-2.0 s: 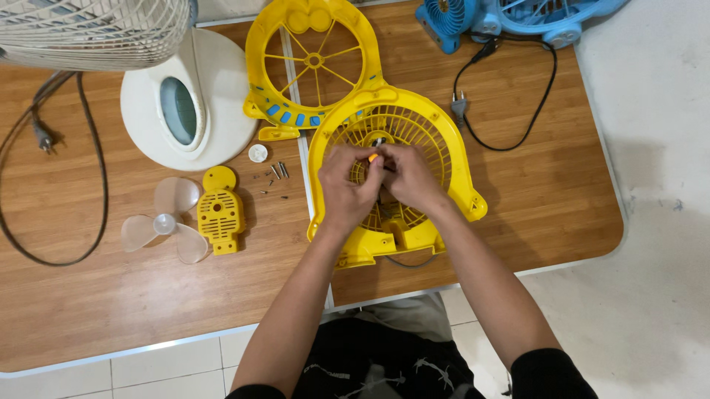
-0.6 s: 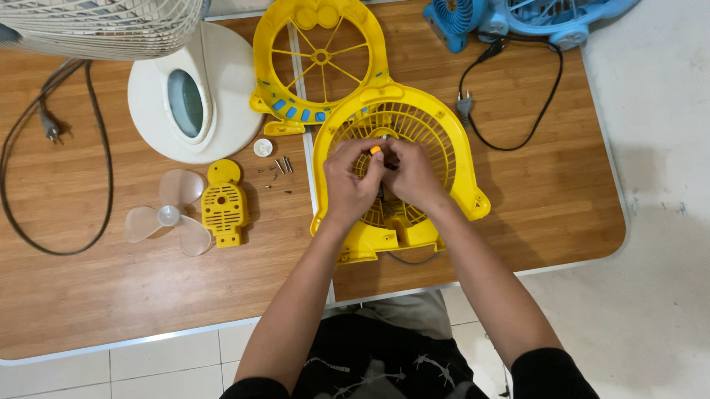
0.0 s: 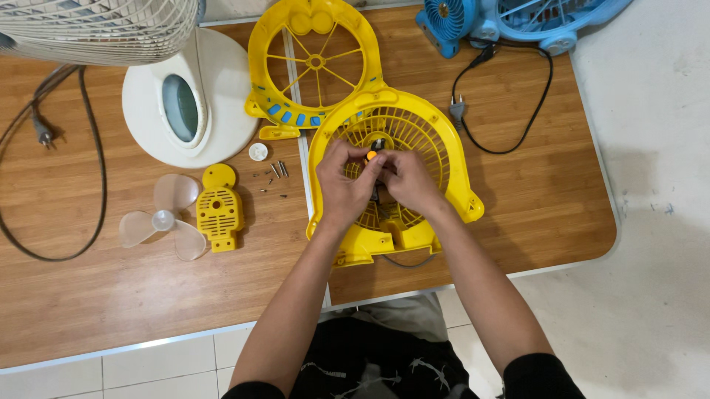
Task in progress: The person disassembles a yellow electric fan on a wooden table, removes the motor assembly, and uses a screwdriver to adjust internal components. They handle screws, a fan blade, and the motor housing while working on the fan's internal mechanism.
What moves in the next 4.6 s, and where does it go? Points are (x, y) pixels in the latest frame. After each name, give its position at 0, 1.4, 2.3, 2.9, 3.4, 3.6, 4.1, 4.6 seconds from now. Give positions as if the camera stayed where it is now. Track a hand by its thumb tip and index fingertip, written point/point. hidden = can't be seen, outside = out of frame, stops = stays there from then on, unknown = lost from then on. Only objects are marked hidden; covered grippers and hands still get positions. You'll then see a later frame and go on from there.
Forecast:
black and orange screwdriver: (372, 157) (374, 159) (373, 159) (349, 138) (245, 165) (246, 169) (273, 169) (270, 161)
left hand: (382, 156)/(366, 155) (381, 160)/(372, 151) (382, 160)/(372, 152) (356, 141)/(348, 121) (258, 160)/(251, 151) (259, 167)/(247, 166) (272, 175)/(266, 164) (276, 164)/(263, 159)
right hand: (376, 169)/(371, 164) (379, 168)/(376, 161) (378, 169)/(370, 161) (370, 174)/(361, 140) (279, 174)/(271, 163) (275, 174)/(272, 171) (295, 167)/(289, 160) (276, 158)/(270, 150)

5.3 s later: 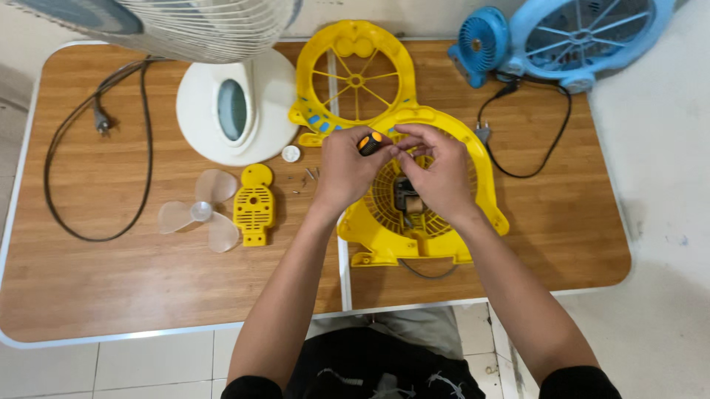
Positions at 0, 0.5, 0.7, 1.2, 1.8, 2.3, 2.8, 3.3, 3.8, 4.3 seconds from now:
black and orange screwdriver: (369, 144) (421, 166) (421, 168) (422, 174) (422, 177) (418, 170) (438, 161) (443, 165) stops
left hand: (395, 149)/(385, 142) (432, 177)/(434, 165) (432, 180)/(431, 166) (428, 185)/(425, 177) (425, 188)/(425, 174) (428, 182)/(425, 163) (444, 170)/(448, 148) stops
right hand: (396, 151)/(397, 125) (433, 178)/(433, 154) (435, 183)/(430, 159) (440, 176)/(429, 159) (440, 187)/(428, 166) (437, 184)/(429, 166) (440, 176)/(432, 160) (444, 179)/(445, 172) stops

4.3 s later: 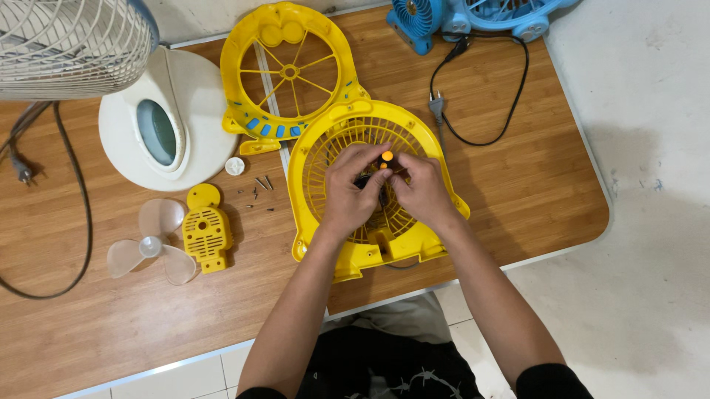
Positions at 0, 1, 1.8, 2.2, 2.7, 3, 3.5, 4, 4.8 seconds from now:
left hand: (387, 172)/(388, 143) (384, 171)/(388, 145) (394, 178)/(392, 150) (390, 167)/(381, 153) (392, 166)/(393, 150) (389, 154)/(381, 153) (388, 166)/(397, 160) (394, 167)/(379, 162) (397, 169)/(384, 161)

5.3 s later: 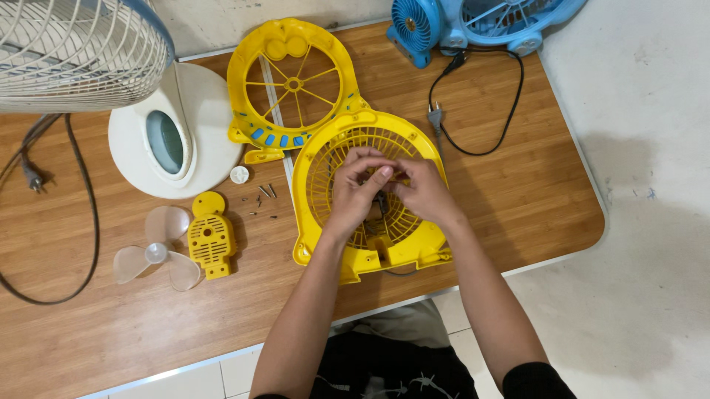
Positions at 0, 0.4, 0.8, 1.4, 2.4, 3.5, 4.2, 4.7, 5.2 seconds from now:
left hand: (390, 172)/(392, 165) (392, 174)/(381, 164) (393, 174)/(386, 166) (393, 171)/(380, 167) (388, 168)/(381, 164) (389, 175)/(381, 170) (381, 168)/(374, 165) (388, 174)/(385, 165) (389, 172)/(375, 164)

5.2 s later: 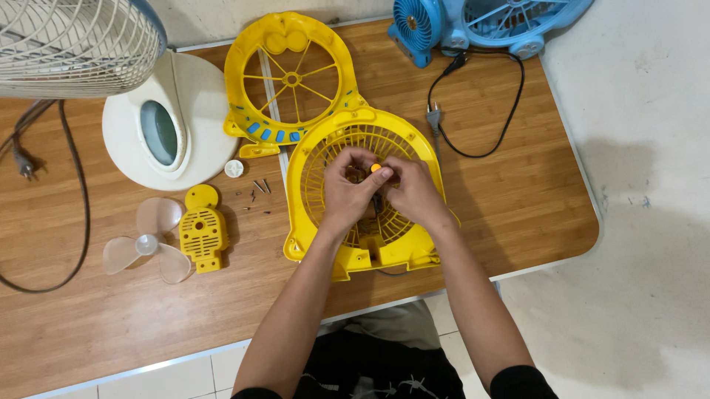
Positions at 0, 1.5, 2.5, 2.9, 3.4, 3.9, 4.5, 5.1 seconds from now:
left hand: (389, 171)/(376, 163) (390, 172)/(383, 170) (386, 174)/(380, 171) (390, 176)/(389, 166) (391, 172)/(385, 168) (395, 174)/(386, 162) (394, 173)/(392, 161) (391, 171)/(372, 170)

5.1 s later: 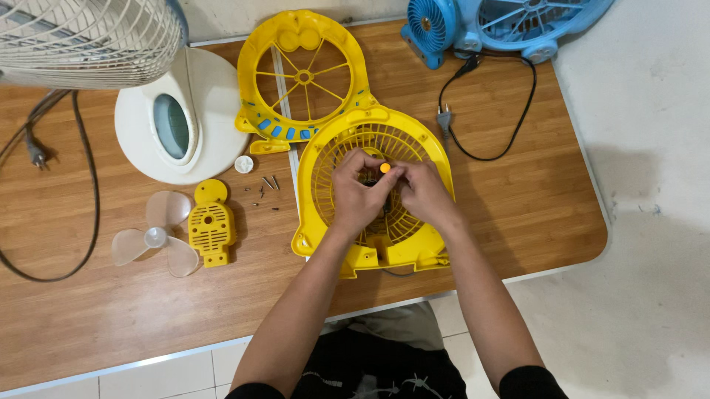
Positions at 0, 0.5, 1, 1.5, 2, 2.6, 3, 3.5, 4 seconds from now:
black and orange screwdriver: (385, 170) (389, 173) (384, 169) (388, 171) (380, 166) (329, 183) (298, 193) stops
left hand: (399, 170)/(380, 170) (402, 176)/(391, 168) (399, 170)/(386, 165) (399, 175)/(389, 163) (394, 173)/(381, 160) (344, 193)/(346, 185) (343, 202)/(346, 194) stops
right hand: (402, 182)/(394, 179) (397, 182)/(392, 172) (398, 180)/(386, 168) (397, 180)/(384, 166) (394, 181)/(384, 167) (362, 193)/(368, 183) (368, 191)/(374, 188) (369, 191)/(368, 185) (377, 189)/(368, 185)

